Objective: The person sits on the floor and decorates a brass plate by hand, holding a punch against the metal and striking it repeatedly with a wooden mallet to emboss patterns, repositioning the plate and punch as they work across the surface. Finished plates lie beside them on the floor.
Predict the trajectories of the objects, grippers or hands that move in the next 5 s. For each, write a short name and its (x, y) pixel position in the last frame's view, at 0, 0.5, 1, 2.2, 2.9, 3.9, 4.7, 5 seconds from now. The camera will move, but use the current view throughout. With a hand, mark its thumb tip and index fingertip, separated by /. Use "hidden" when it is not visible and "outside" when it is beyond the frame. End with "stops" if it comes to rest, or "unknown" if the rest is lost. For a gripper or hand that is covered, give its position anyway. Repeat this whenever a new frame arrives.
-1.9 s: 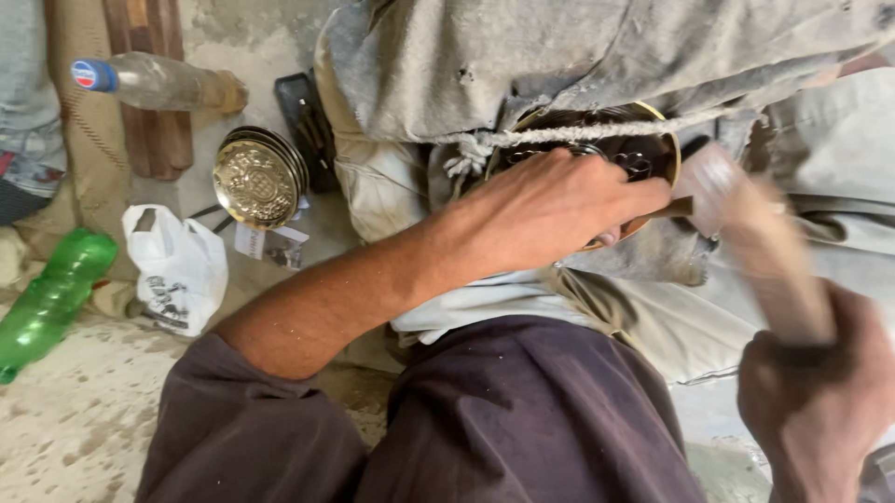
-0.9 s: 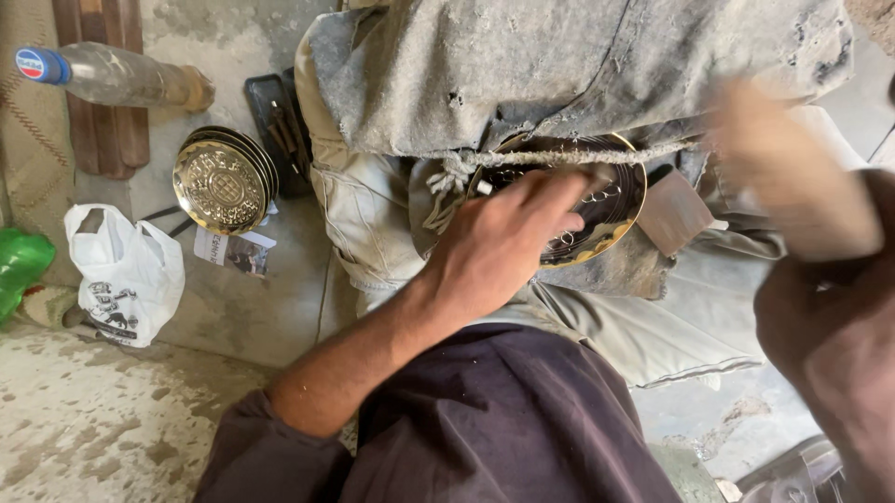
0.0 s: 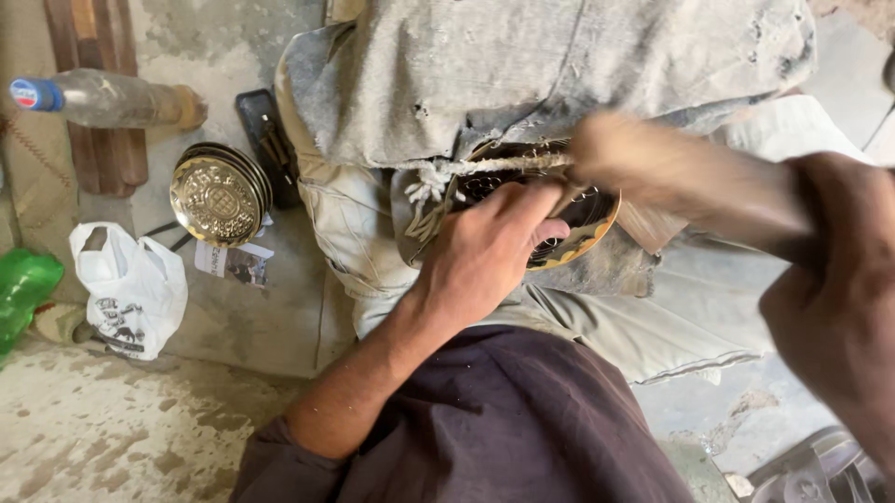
wooden mallet: (706, 189) (705, 235) (611, 153) (699, 90) (776, 181) (794, 144) (760, 335) (697, 327)
metal punch: (564, 196) (600, 211) (494, 191) (502, 188) (571, 185) (572, 184) (643, 262) (637, 279)
left hand: (561, 226)/(556, 194) (572, 231)/(590, 210) (525, 210)/(494, 198) (530, 210)/(504, 199) (550, 215)/(551, 191) (574, 217)/(574, 170) (603, 240)/(644, 246) (604, 253)/(626, 254)
right hand: (808, 242)/(826, 169) (756, 287)/(798, 238) (754, 180)/(733, 147) (769, 183)/(729, 118) (769, 258)/(763, 208) (818, 251)/(810, 199) (709, 374)/(745, 369) (714, 361)/(742, 335)

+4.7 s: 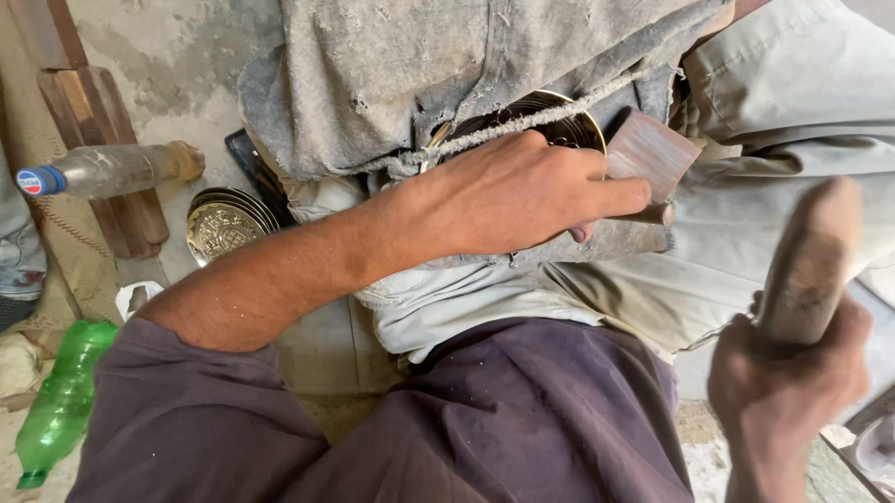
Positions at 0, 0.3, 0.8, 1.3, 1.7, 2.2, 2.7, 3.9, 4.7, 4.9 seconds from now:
wooden mallet: (807, 268) (728, 273) (785, 190) (672, 51) (716, 125) (735, 252) (788, 268) (711, 127) (828, 135) (893, 91)
metal punch: (640, 214) (640, 234) (585, 174) (480, 165) (555, 156) (630, 210) (641, 211) (545, 154) (603, 162) (584, 148)
left hand: (591, 200)/(638, 196) (597, 213)/(622, 209) (571, 191)/(584, 173) (521, 179)/(489, 178) (565, 189)/(546, 147) (588, 208)/(638, 195) (589, 199)/(640, 199) (566, 181)/(543, 161) (603, 202)/(594, 160) (601, 194)/(585, 147)
right hand: (756, 322)/(796, 309) (756, 307)/(781, 272) (813, 269)/(815, 235) (787, 130)/(746, 72) (841, 182)/(807, 114) (764, 305)/(797, 269) (746, 308)/(766, 289) (789, 122)/(782, 67) (840, 230)/(856, 174) (870, 205)/outside

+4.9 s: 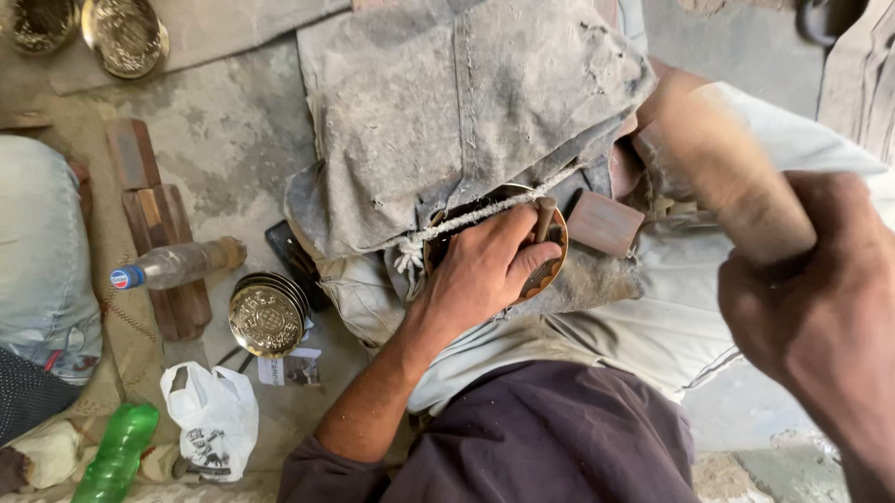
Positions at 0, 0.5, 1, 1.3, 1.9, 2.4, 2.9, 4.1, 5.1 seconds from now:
wooden mallet: (734, 170) (551, 204) (549, 186) (741, 236) (797, 210) (578, 158) (687, 119) (616, 179) (776, 159)
metal punch: (543, 221) (393, 275) (397, 278) (433, 270) (574, 222) (488, 226) (507, 220) (534, 228) (544, 222)
left hand: (561, 253)/(544, 220) (416, 288)/(402, 279) (420, 293)/(406, 286) (467, 284)/(446, 259) (551, 254)/(567, 212) (514, 244)/(487, 225) (527, 245)/(505, 219) (533, 250)/(525, 219) (553, 255)/(543, 213)
right hand: (744, 246)/(751, 206) (545, 261)/(577, 232) (537, 249)/(597, 195) (673, 255)/(719, 233) (720, 270)/(773, 225) (657, 176)/(632, 133) (698, 192)/(661, 144) (676, 191)/(660, 158) (748, 229)/(748, 202)

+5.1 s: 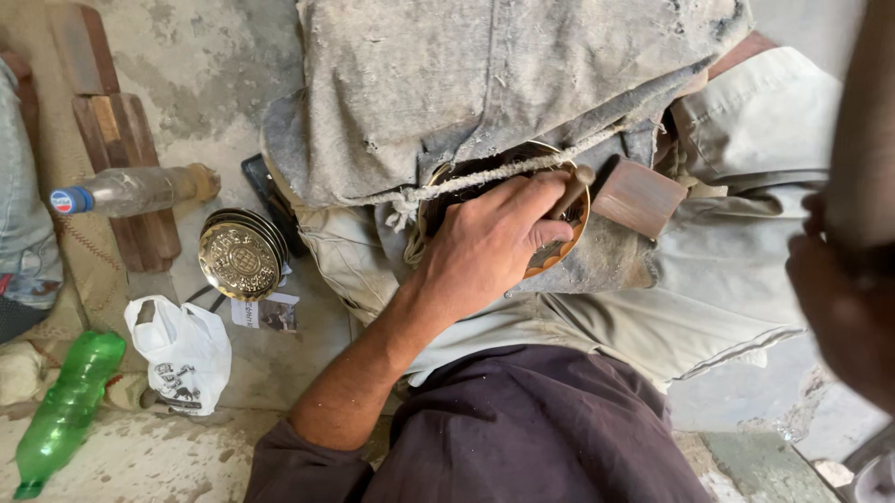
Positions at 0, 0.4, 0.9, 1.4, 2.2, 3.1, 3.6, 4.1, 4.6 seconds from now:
wooden mallet: (864, 147) (711, 306) (833, 197) (677, 184) (760, 212) (815, 274) (797, 297) (845, 220) (639, 70)
metal punch: (571, 193) (633, 271) (596, 211) (552, 202) (596, 215) (421, 226) (418, 265) (456, 224) (483, 197)
left hand: (574, 233)/(571, 182) (579, 244)/(631, 250) (561, 243)/(589, 206) (555, 234)/(550, 193) (582, 254)/(584, 216) (457, 252)/(440, 233) (447, 279)/(410, 244) (487, 235)/(456, 205) (511, 221)/(478, 185)
right hand: (804, 228)/(814, 196) (729, 323)/(772, 313) (781, 277)/(785, 245) (761, 205)/(760, 153) (791, 296)/(839, 251) (752, 318)/(797, 295) (742, 312)/(792, 298) (753, 286)/(811, 233) (740, 132)/(774, 37)

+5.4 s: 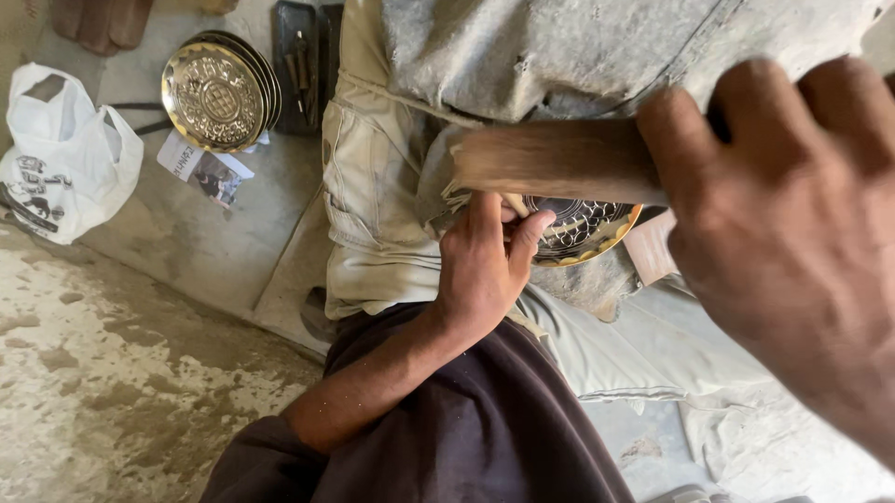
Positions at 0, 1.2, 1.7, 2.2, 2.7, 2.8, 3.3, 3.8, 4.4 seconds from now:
wooden mallet: (566, 162) (804, 232) (829, 196) (706, 254) (737, 318) (728, 313) (695, 345) (735, 338) (665, 165)
metal punch: (517, 205) (602, 180) (614, 186) (634, 212) (637, 233) (628, 241) (642, 226) (642, 247) (553, 168)
left hand: (550, 216)/(515, 212) (592, 213)/(603, 159) (599, 220)/(626, 164) (600, 236)/(637, 194) (600, 253)/(638, 221) (591, 259)/(623, 233) (605, 238)/(650, 210) (602, 230)/(646, 228) (574, 201)/(551, 188)
right hand: (694, 169)/(702, 123) (785, 293)/(821, 270) (794, 270)/(839, 222) (754, 314)/(773, 278) (709, 359)/(734, 331) (697, 367)/(724, 338) (651, 367)/(692, 369) (706, 337)/(739, 326) (749, 262)/(755, 220)

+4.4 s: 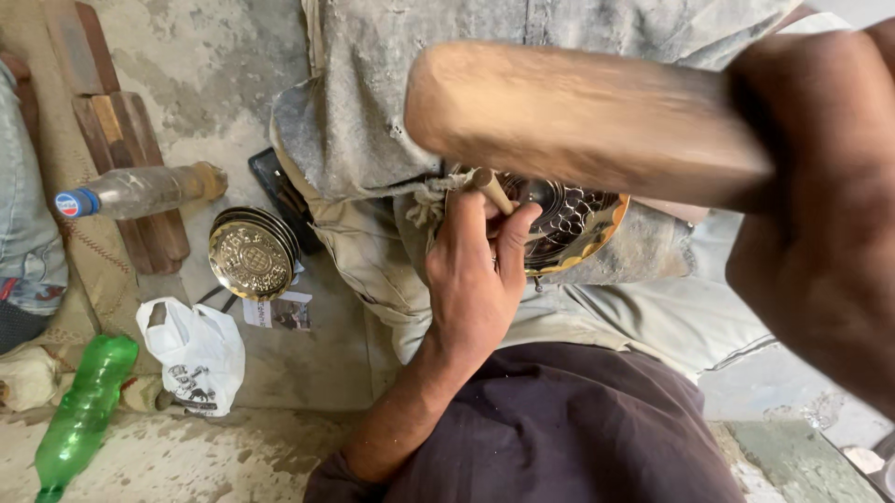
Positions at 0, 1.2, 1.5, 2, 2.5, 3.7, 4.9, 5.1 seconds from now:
wooden mallet: (601, 126) (787, 319) (825, 258) (752, 111) (601, 191) (747, 348) (785, 271) (791, 238)
metal punch: (495, 193) (652, 268) (645, 221) (565, 175) (484, 219) (640, 288) (624, 205) (597, 184)
left hand: (536, 211)/(506, 211) (610, 239)/(627, 240) (596, 222)/(631, 204) (553, 211)/(547, 186) (504, 222)/(475, 198) (603, 256)/(609, 261) (576, 210)/(598, 200) (553, 210)/(570, 187)
right hand: (772, 177)/(745, 128) (699, 344)/(774, 320) (765, 318)/(777, 301) (777, 226)/(755, 181) (767, 206)/(712, 148) (697, 346)/(750, 340) (717, 299)/(759, 253) (724, 282)/(747, 230)

